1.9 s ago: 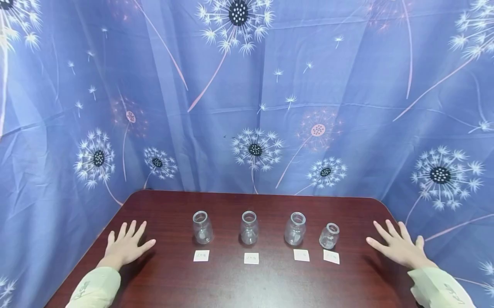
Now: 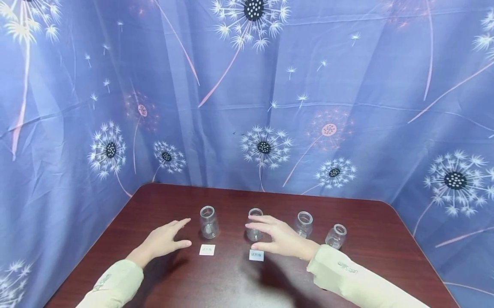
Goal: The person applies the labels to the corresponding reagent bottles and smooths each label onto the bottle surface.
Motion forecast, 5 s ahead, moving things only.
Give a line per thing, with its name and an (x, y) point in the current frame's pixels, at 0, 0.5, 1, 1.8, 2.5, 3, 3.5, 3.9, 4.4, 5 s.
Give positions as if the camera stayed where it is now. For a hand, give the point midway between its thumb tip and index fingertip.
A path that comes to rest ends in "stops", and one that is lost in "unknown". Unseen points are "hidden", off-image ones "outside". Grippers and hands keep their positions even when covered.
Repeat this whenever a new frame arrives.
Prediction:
left hand: (193, 231) (200, 239) (203, 246) (204, 250) (205, 250) (205, 251) (205, 250) (205, 250) (206, 250) (206, 240)
right hand: (251, 237) (232, 244) (221, 250) (214, 250) (216, 249) (216, 250) (215, 251) (214, 251) (216, 249) (220, 245)

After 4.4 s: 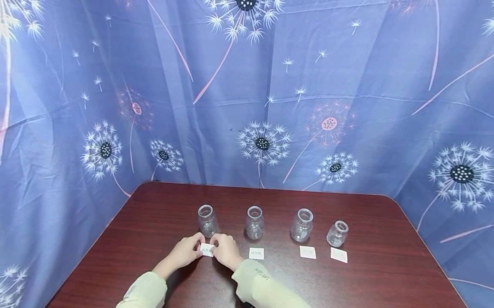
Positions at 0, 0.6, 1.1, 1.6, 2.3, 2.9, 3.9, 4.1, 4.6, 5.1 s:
white handwritten label: (207, 250) (210, 242) (211, 239) (209, 240) (210, 241) (214, 242) (215, 242) (215, 243) (214, 246) (214, 248)
left hand: (205, 249) (204, 240) (208, 241) (206, 241) (207, 243) (211, 245) (214, 244) stops
right hand: (215, 248) (218, 244) (218, 244) (219, 239) (218, 239) (220, 238) (220, 238) (222, 240) (223, 243) (223, 245)

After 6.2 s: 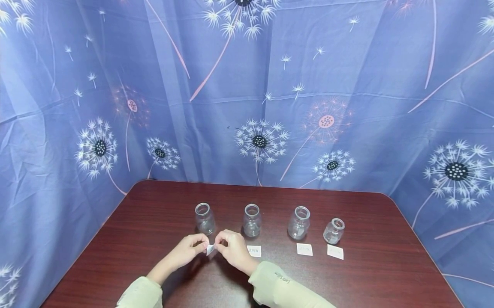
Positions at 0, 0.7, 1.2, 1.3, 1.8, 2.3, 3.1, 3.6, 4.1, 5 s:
white handwritten label: (211, 250) (213, 253) (213, 252) (213, 252) (214, 248) (217, 245) (222, 249) (221, 251) (220, 255) (208, 243)
left hand: (211, 247) (212, 252) (213, 253) (212, 253) (208, 247) (200, 240) (193, 247) (214, 241) (219, 248) (204, 245)
right hand: (218, 246) (221, 249) (222, 249) (222, 249) (222, 247) (226, 244) (229, 244) (227, 246) (223, 248) (218, 242)

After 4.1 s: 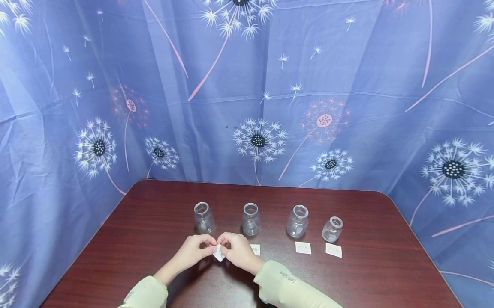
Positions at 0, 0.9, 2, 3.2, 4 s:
white handwritten label: (219, 253) (207, 242) (201, 229) stops
left hand: (218, 247) (203, 243) (198, 231) stops
right hand: (222, 246) (217, 241) (209, 228) (211, 228) (212, 217)

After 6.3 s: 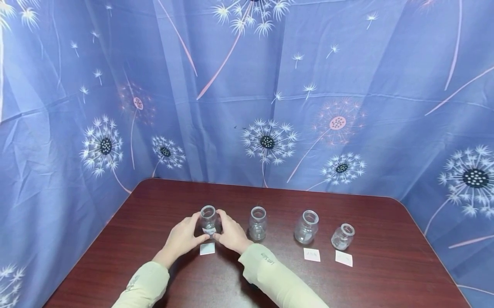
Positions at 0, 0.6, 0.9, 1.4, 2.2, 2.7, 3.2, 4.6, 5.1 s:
left hand: (207, 225) (206, 223) (205, 223) (205, 223) (201, 208) (235, 220) (256, 247) (258, 257) (258, 257)
right hand: (217, 223) (217, 222) (219, 222) (217, 221) (230, 233) (257, 250) (267, 251) (267, 256) (266, 256)

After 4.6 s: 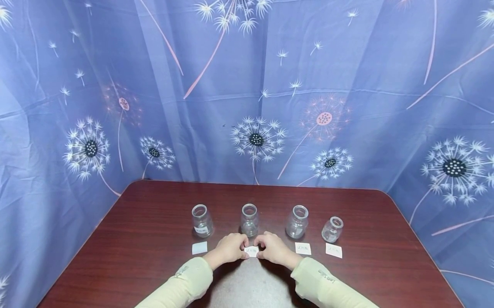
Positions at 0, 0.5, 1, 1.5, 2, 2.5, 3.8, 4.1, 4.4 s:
white handwritten label: (252, 252) (252, 252) (251, 251) (252, 251) (253, 250) (253, 240) (251, 245) (251, 247) (252, 249)
left hand: (249, 253) (249, 254) (250, 252) (251, 252) (252, 248) (250, 239) (252, 244) (253, 245) (255, 247)

